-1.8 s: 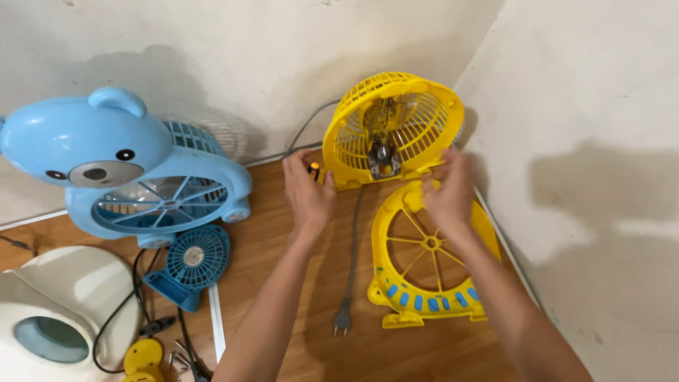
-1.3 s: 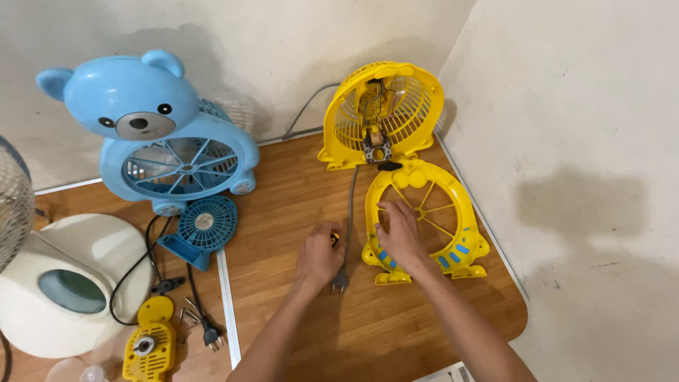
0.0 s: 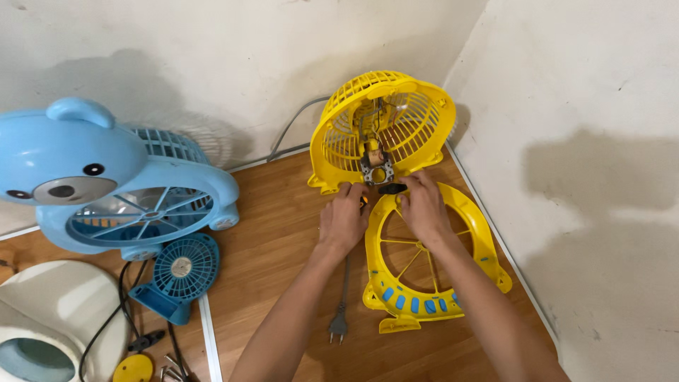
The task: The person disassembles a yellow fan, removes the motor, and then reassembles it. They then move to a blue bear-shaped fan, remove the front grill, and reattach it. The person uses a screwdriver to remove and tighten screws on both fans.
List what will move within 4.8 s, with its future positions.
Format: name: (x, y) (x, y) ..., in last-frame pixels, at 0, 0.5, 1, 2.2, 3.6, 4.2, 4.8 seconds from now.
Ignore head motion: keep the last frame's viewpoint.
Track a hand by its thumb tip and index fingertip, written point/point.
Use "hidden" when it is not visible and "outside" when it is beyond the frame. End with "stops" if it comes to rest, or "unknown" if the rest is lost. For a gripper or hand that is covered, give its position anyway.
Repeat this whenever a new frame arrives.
yellow fan rear housing: (382, 129) (382, 129) (386, 127) (376, 132) (300, 218) (297, 231) (297, 229)
metal fan motor with copper coil: (376, 164) (376, 164) (376, 164) (369, 168) (303, 285) (301, 297) (299, 298)
black motor bracket: (392, 188) (384, 188) (348, 176) (340, 181) (271, 284) (265, 293) (260, 295)
orange and black screwdriver: (363, 199) (367, 196) (335, 188) (324, 190) (249, 297) (243, 309) (234, 308)
left hand: (367, 209)/(365, 192) (374, 203)/(368, 181) (345, 183)/(339, 176) (336, 185)/(330, 178) (267, 296)/(258, 288) (262, 306)/(253, 299) (257, 307)/(247, 298)
right hand: (402, 197)/(401, 180) (399, 190)/(394, 179) (407, 173)/(436, 149) (379, 188)/(390, 168) (329, 294)/(333, 276) (329, 309)/(331, 288) (326, 303)/(326, 290)

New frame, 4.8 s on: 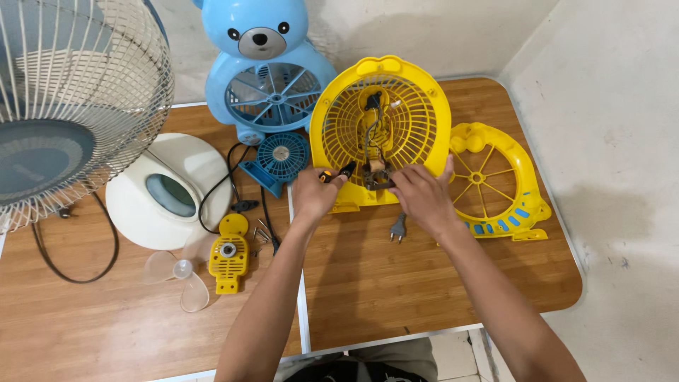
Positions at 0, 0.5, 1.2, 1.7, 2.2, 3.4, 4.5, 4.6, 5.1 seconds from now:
yellow fan rear housing: (380, 131) (376, 142) (376, 150) (378, 143) stops
metal fan motor with copper coil: (378, 175) (374, 180) (372, 167) (375, 151) (389, 137) (385, 152) (375, 155) stops
black motor bracket: (347, 170) (343, 178) (339, 177) (341, 134) (365, 118) hidden hidden hidden hidden
orange and black screwdriver: (326, 176) (322, 181) (321, 180) (327, 140) (352, 115) (310, 138) (359, 136) stops
left hand: (345, 177)/(334, 174) (340, 185)/(331, 184) (336, 182)/(330, 178) (334, 140)/(328, 135) (357, 120)/(359, 109) (353, 148)/(361, 145) (346, 138)/(350, 134) (345, 138)/(349, 135) (345, 137)/(348, 129)
right hand: (392, 190)/(394, 180) (390, 184)/(390, 177) (387, 162)/(386, 155) (388, 146)/(386, 139) (404, 127)/(400, 127) (395, 142)/(393, 142) (384, 142)/(383, 147) stops

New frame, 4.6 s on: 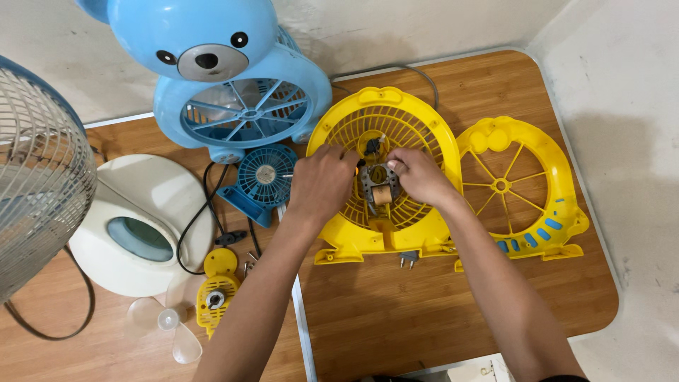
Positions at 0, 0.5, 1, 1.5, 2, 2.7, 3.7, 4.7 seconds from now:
orange and black screwdriver: (359, 167) (357, 161) (355, 158) (361, 150) (340, 161) (309, 177) hidden hidden
left hand: (342, 169)/(346, 164) (342, 166)/(345, 156) (339, 168)/(343, 157) (360, 163)/(363, 154) (364, 163)/(359, 153) (377, 205)/(374, 165) (369, 218)/(370, 160) (362, 221)/(367, 174)

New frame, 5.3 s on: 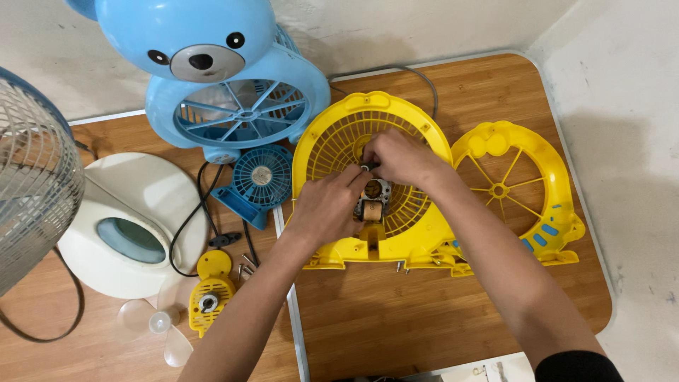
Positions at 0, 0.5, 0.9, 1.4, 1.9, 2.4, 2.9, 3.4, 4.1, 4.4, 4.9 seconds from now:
black motor bracket: hidden hidden (378, 146) (369, 156) (365, 164) (374, 153) (381, 168) (379, 167) (379, 182) (378, 184) (382, 188)
left hand: (358, 224)/(367, 178) (359, 222)/(366, 172) (359, 220)/(361, 166) (364, 225)/(366, 172) (360, 225)/(362, 174) (373, 218)/(371, 168) (369, 220)/(372, 171) (372, 216)/(374, 172) (368, 218)/(370, 172) (370, 210)/(373, 171) (363, 216)/(377, 174)
right hand: (375, 173)/(369, 162) (377, 167)/(380, 161) (388, 145)/(384, 140) (376, 157)/(373, 155) (377, 165)/(369, 157) (384, 154)/(378, 148) (390, 167)/(380, 162) (389, 168)/(380, 164) (392, 168)/(382, 164) (390, 191)/(380, 168) (402, 204)/(390, 174)

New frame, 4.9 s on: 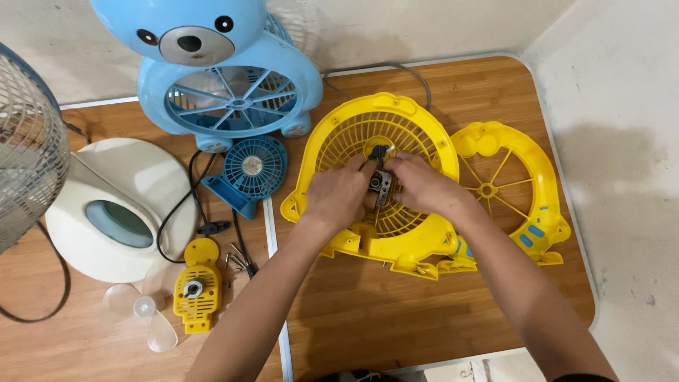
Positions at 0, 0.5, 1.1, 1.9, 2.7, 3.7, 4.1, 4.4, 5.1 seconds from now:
left hand: (356, 208)/(370, 166) (358, 208)/(373, 168) (358, 208)/(371, 170) (355, 210)/(366, 170) (356, 214)/(362, 172) (360, 214)/(357, 169) (359, 216)/(362, 172) stops
right hand: (395, 198)/(384, 168) (400, 188)/(392, 178) (385, 167)/(380, 168) (381, 168)/(377, 165) (379, 169)/(373, 167) (374, 172)/(371, 166) (387, 214)/(385, 177) stops

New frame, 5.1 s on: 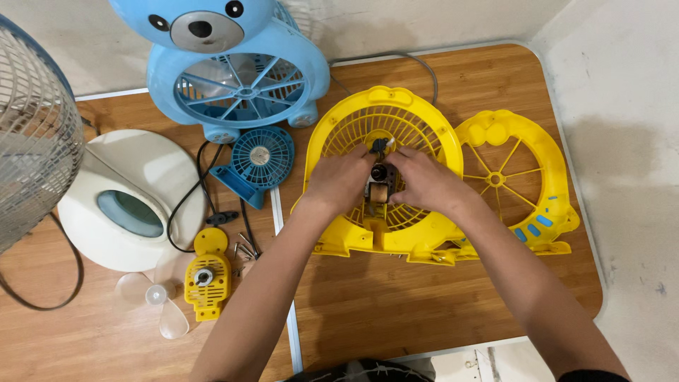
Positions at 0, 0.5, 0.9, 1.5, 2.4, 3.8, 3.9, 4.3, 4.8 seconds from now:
left hand: (358, 186)/(368, 166) (351, 182)/(363, 169) (351, 185)/(360, 173) (350, 184)/(359, 174) (375, 195)/(357, 178) (354, 179)/(358, 161) (357, 170)/(361, 160) (353, 170)/(358, 160) (358, 168)/(368, 158)
right hand: (393, 203)/(388, 162) (394, 200)/(389, 163) (395, 205)/(385, 154) (385, 173)/(375, 164) (386, 178)/(378, 158) (382, 178)/(377, 163) (382, 177)/(376, 160) (388, 165)/(383, 157) (387, 172)/(388, 161)

